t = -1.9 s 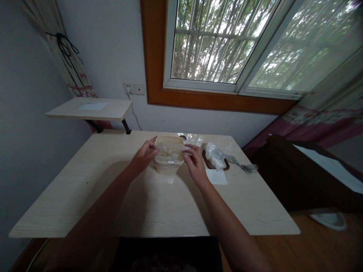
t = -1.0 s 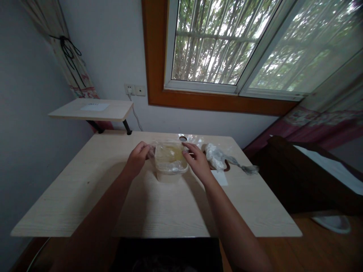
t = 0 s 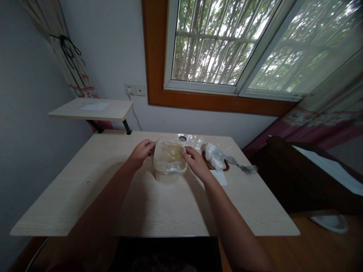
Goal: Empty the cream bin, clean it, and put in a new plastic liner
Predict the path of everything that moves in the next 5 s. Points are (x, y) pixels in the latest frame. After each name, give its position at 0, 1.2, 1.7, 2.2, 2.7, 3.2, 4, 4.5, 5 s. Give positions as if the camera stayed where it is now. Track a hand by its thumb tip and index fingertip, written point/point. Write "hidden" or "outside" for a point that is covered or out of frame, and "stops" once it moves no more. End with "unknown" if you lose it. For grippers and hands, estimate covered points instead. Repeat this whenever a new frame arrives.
cream plastic bin: (170, 162) (169, 162) (170, 160) (169, 160) (169, 160) (166, 155) (169, 160) (171, 163) (171, 163)
left hand: (158, 143)/(155, 148) (170, 170)/(169, 170) (164, 176)/(162, 173) (161, 178)/(168, 165) (156, 151)/(155, 151) (153, 152)/(149, 155) (159, 163)/(154, 165) (158, 168)/(153, 170) (158, 168)/(154, 169)
right hand: (182, 152)/(178, 151) (183, 163)/(179, 165) (178, 173)/(181, 168) (177, 173)/(179, 165) (178, 172)/(178, 165) (174, 170)/(173, 169) (176, 167)/(168, 156) (162, 158)/(162, 156) (164, 160)/(161, 156)

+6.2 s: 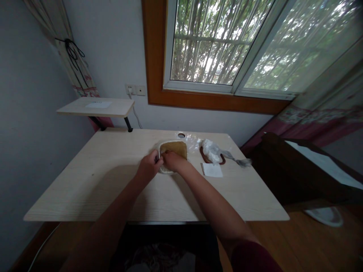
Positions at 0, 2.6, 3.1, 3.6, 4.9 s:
cream plastic bin: (172, 156) (155, 154) (155, 154) (156, 154) (167, 150)
clear plastic liner: (172, 154) (155, 152) (155, 153) (156, 153) (166, 147)
right hand: (163, 160)/(162, 159) (172, 170)/(164, 168) (170, 170)/(163, 168) (171, 170)/(165, 169) (176, 165)/(173, 162)

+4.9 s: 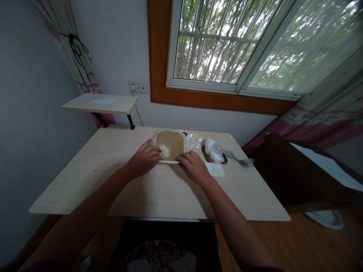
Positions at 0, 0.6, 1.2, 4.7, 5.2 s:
cream plastic bin: (170, 147) (168, 148) (169, 149) (175, 158) (176, 159)
clear plastic liner: (169, 145) (168, 147) (169, 148) (175, 158) (177, 158)
left hand: (157, 160)/(161, 161) (148, 151)/(151, 148) (158, 149)/(153, 153) (163, 163)/(161, 162) (164, 162)/(160, 162)
right hand: (179, 163)/(175, 160) (179, 164)/(175, 163) (181, 169)/(175, 161) (168, 160)/(168, 152) unknown

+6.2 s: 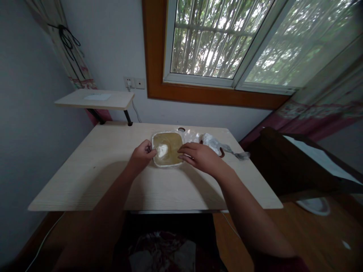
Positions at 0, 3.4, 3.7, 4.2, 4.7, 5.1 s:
cream plastic bin: (167, 150) (153, 153) (160, 149) (164, 147) (167, 145) (167, 145)
clear plastic liner: (167, 149) (153, 153) (160, 147) (164, 145) (168, 141) (166, 139)
left hand: (155, 151)/(150, 151) (160, 153)/(159, 152) (164, 152)/(159, 155) (153, 159)/(154, 163) (154, 160)/(157, 145) (157, 152)/(153, 138)
right hand: (181, 158)/(177, 153) (166, 170)/(163, 169) (170, 166)/(166, 165) (175, 163)/(171, 161) (178, 156)/(173, 152) (179, 151)/(174, 147)

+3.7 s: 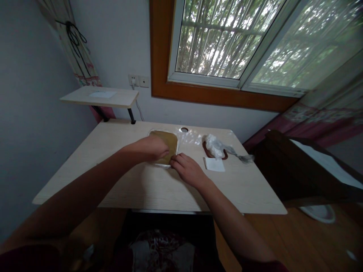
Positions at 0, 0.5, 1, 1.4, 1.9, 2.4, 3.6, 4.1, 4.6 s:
cream plastic bin: (163, 148) (168, 146) (171, 145) (170, 144) (171, 144) stops
clear plastic liner: (163, 147) (168, 145) (171, 141) (170, 139) (171, 140) stops
left hand: (167, 152)/(162, 154) (156, 158)/(156, 162) (157, 159)/(160, 144) (160, 151)/(156, 137) (159, 151)/(157, 149) (158, 156)/(159, 156) (168, 157)/(169, 157) (168, 160)/(169, 158) (167, 156)/(167, 155)
right hand: (172, 166)/(169, 165) (178, 164)/(173, 161) (181, 156)/(176, 152) (182, 151)/(178, 147) (184, 154)/(184, 148) (183, 157)/(180, 155) (179, 158)/(176, 154) (182, 156)/(179, 155) (181, 158)/(181, 156)

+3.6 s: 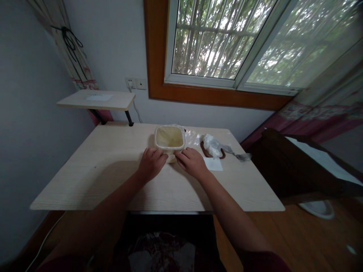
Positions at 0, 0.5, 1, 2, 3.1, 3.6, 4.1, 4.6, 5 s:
cream plastic bin: (170, 144) (169, 144) (170, 144) (159, 145) (161, 145) (162, 145) (161, 145) (162, 144) (164, 142)
clear plastic liner: (170, 141) (169, 140) (170, 140) (159, 140) (162, 140) (162, 140) (162, 141) (162, 139) (164, 137)
left hand: (166, 158)/(166, 158) (166, 160)/(166, 159) (164, 157)/(165, 156) (149, 134)/(148, 130) (149, 136)/(150, 133) (149, 136)/(150, 134) (148, 135)/(149, 137) (157, 152)/(153, 144) (157, 155)/(152, 145)
right hand: (176, 159)/(173, 154) (179, 156)/(176, 156) (179, 158)/(178, 157) (174, 149)/(172, 143) (184, 141)/(188, 140) (175, 153)/(180, 143) (183, 151)/(187, 147) (165, 153)/(177, 132) (169, 154)/(178, 135)

